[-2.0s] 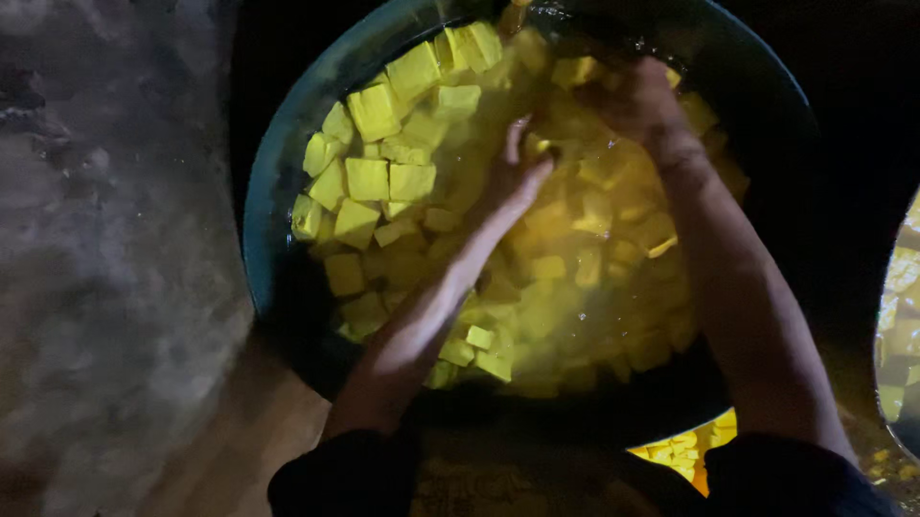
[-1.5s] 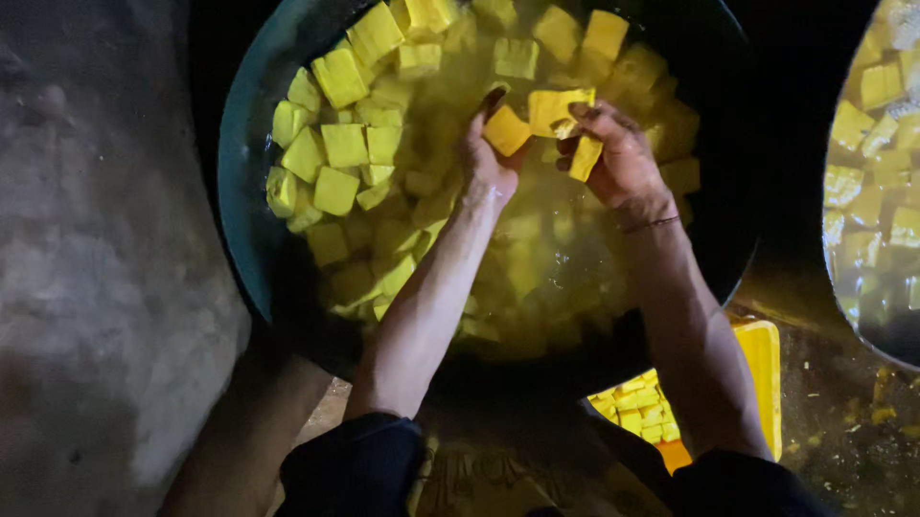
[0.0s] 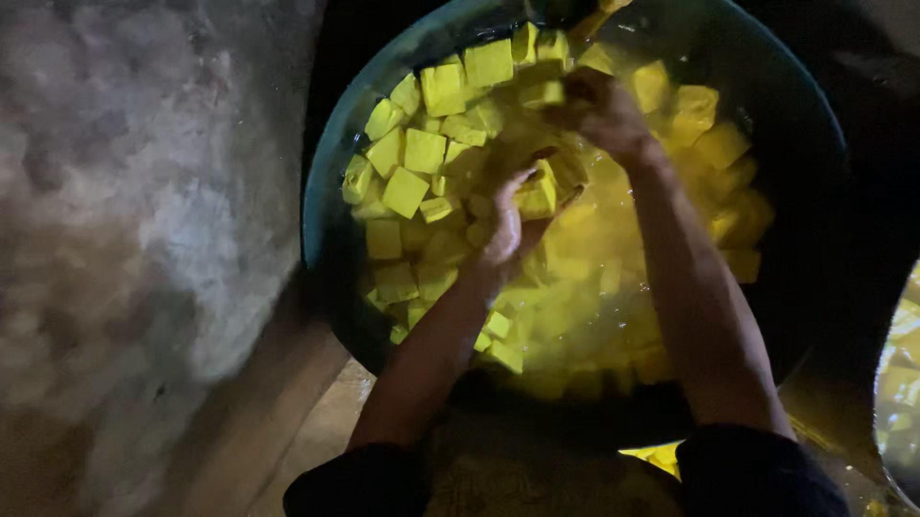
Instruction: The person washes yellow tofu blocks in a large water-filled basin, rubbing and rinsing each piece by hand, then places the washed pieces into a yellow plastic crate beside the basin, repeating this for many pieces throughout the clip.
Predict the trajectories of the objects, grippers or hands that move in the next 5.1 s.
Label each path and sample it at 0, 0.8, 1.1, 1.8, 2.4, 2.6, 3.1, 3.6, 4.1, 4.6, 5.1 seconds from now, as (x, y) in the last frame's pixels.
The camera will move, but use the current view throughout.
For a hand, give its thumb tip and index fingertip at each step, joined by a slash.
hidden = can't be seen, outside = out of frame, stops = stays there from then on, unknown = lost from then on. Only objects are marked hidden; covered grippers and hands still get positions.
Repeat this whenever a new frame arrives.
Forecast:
stack of yellow tofu blocks: (538, 192) (675, 306) outside (702, 477) (647, 470) (649, 467) hidden hidden hidden hidden hidden
left hand: (525, 163)/(551, 155) (691, 239)/(723, 268) outside/(826, 475) (669, 453)/(684, 435) (652, 468)/(676, 473) (653, 472)/(654, 458) (607, 462)/(635, 457) (564, 331)/(589, 321) (567, 264)/(571, 261) (532, 208)/(536, 217) (550, 149)/(564, 146)
right hand: (537, 105)/(551, 79) (628, 347)/(757, 278) outside (716, 486)/(715, 468) (627, 481)/(641, 466) (641, 474)/(649, 454) (623, 468)/(641, 452) (733, 453)/(756, 448) (626, 326)/(642, 321) (559, 151)/(581, 138) (648, 186)/(632, 163)

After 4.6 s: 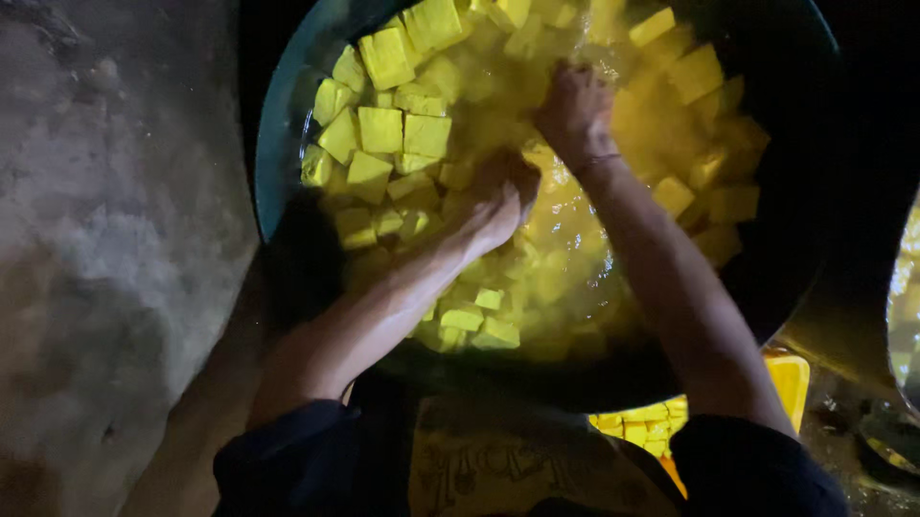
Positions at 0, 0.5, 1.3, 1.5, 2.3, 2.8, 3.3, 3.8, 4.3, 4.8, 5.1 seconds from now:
stack of yellow tofu blocks: hidden (536, 138) (515, 102) (451, 84) (484, 105) (642, 229) (674, 459) (687, 418) hidden hidden hidden
left hand: (515, 171)/(521, 179) (526, 104)/(542, 99) (463, 86)/(500, 63) (399, 72)/(428, 34) (445, 82)/(466, 54) (644, 169)/(677, 163) (696, 408)/(694, 427) (693, 399)/(702, 422) (664, 516)/(685, 482) (524, 256)/(549, 242) (549, 275)/(576, 256)
right hand: (537, 105)/(559, 87) (632, 132)/(613, 108) (607, 40)/(630, 5) (602, 40)/(623, 6) (591, 141)/(565, 114) (637, 258)/(702, 200) (684, 480)/(697, 435) (688, 406)/(701, 435) (695, 384)/(716, 393) (604, 264)/(609, 238) (619, 264)/(616, 242)

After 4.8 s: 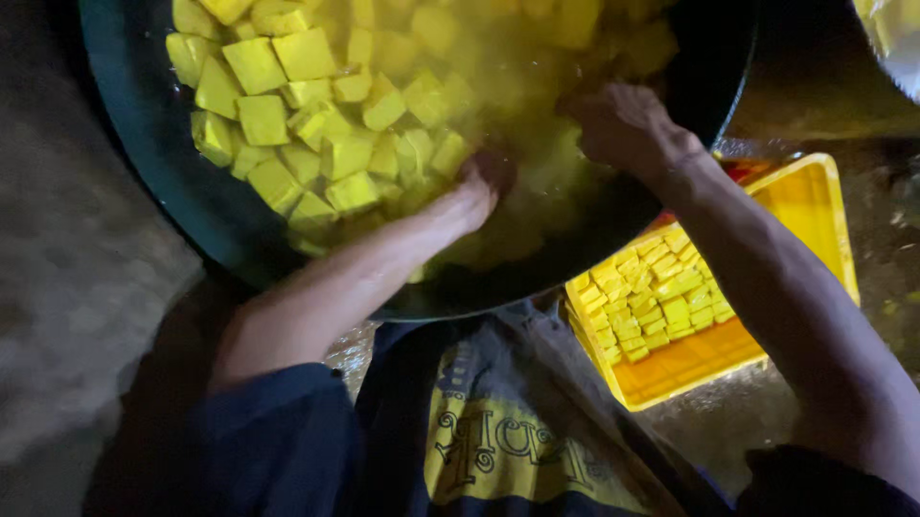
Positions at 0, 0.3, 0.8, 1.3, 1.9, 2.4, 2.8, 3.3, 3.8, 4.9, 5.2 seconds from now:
stack of yellow tofu blocks: hidden hidden hidden (471, 42) (379, 23) (312, 19) (309, 15) outside outside (501, 42) (645, 154)
pair of yellow tofu pieces: hidden hidden hidden hidden hidden hidden (424, 47) (763, 141) hidden hidden hidden
left hand: (496, 173)/(516, 149) (523, 178)/(542, 147) (464, 133)/(457, 108) (454, 2)/outside (330, 17)/outside (248, 12)/outside (256, 24)/outside outside outside (470, 13)/outside (657, 85)/(693, 74)
right hand: (563, 135)/(557, 105) (586, 134)/(576, 114) outside (512, 8)/outside (481, 149)/(463, 114) (411, 113)/(407, 82) (431, 62)/(424, 62) (768, 174)/(752, 120) (723, 197)/(745, 151) (497, 46)/outside (651, 199)/(705, 87)

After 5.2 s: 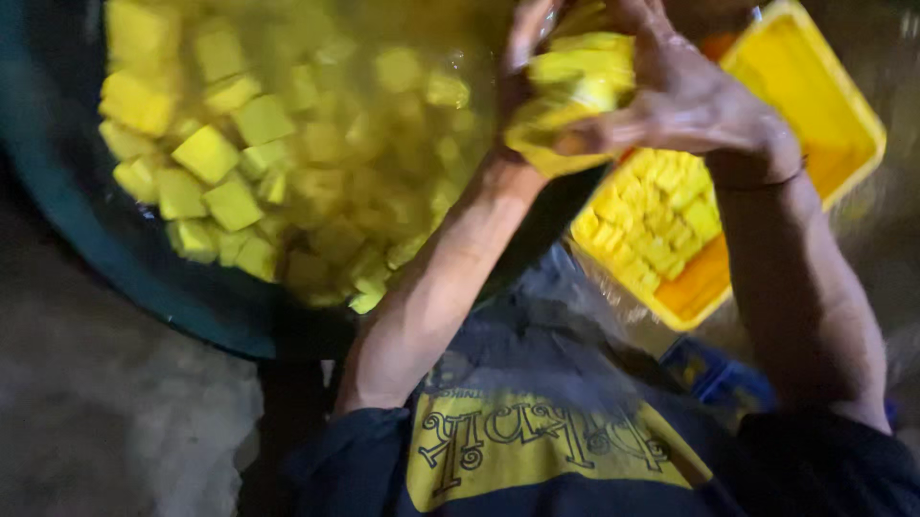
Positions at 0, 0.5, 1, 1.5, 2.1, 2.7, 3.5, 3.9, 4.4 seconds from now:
stack of yellow tofu blocks: (571, 98) (635, 236) hidden hidden hidden hidden hidden hidden hidden
stack of yellow tofu blocks: hidden hidden hidden hidden (445, 74) (382, 28) (121, 171) (180, 127) (429, 29)
left hand: (558, 27)/(588, 1) (642, 128)/(631, 105) (475, 220)/(467, 203) (497, 171)/(499, 149) (456, 83)/(457, 41) (348, 0)/outside (74, 215)/(56, 166) (143, 157)/(134, 114) outside
right hand: (586, 140)/(591, 18) (643, 220)/(630, 213) (647, 154)/(696, 125) (520, 143)/(528, 94) outside (350, 13)/outside (208, 124)/(204, 105) (274, 99)/(248, 67) (403, 37)/outside

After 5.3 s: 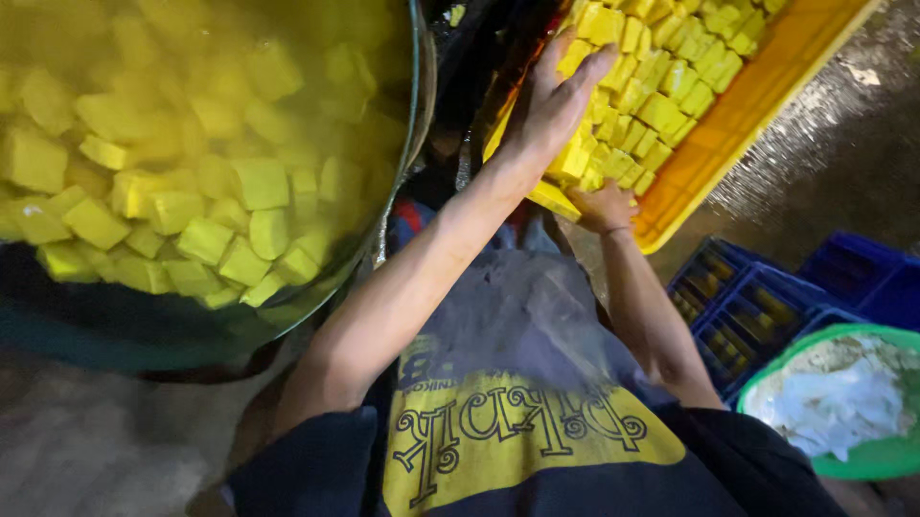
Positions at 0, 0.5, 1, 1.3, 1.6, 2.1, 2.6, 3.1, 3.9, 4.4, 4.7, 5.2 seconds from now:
stack of yellow tofu blocks: (563, 201) (565, 159) hidden hidden hidden hidden hidden hidden hidden hidden hidden hidden
stack of yellow tofu blocks: hidden hidden hidden hidden hidden (147, 16) (109, 6) (10, 147) (96, 61) outside (708, 72) (619, 189)
left hand: (607, 50)/(582, 23) (299, 92)/(277, 43) (374, 120)/(383, 125) (246, 57)/(252, 46) (215, 58)/(221, 62) (119, 12)/outside outside outside (67, 93)/(46, 52) outside outside (646, 53)/(623, 7)
right hand: (574, 179)/(617, 171) (546, 157)/(547, 146) (317, 52)/(302, 25) (285, 17)/(282, 4) outside outside (38, 0)/outside (85, 44)/(49, 30) (75, 50)/(55, 29) outside (752, 84)/outside (606, 140)/(637, 131)

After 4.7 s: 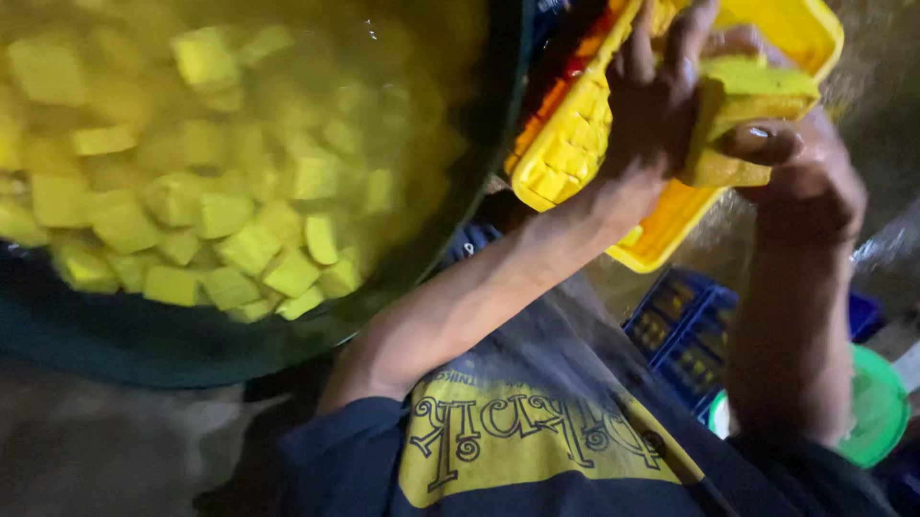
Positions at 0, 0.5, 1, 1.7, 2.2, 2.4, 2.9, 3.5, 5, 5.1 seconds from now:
stack of yellow tofu blocks: (745, 121) (607, 222) hidden hidden hidden hidden hidden hidden hidden hidden
stack of yellow tofu blocks: hidden hidden hidden hidden outside outside outside (184, 66) (820, 38) (768, 116)
left hand: (680, 44)/(678, 25) (653, 103)/(627, 64) (334, 170)/(324, 124) (313, 46)/(326, 18) outside outside outside (153, 101)/(159, 60) outside outside
right hand: (789, 132)/(734, 52) (596, 178)/(622, 171) (490, 53)/outside outside outside outside outside outside (833, 19)/outside (774, 106)/(740, 67)

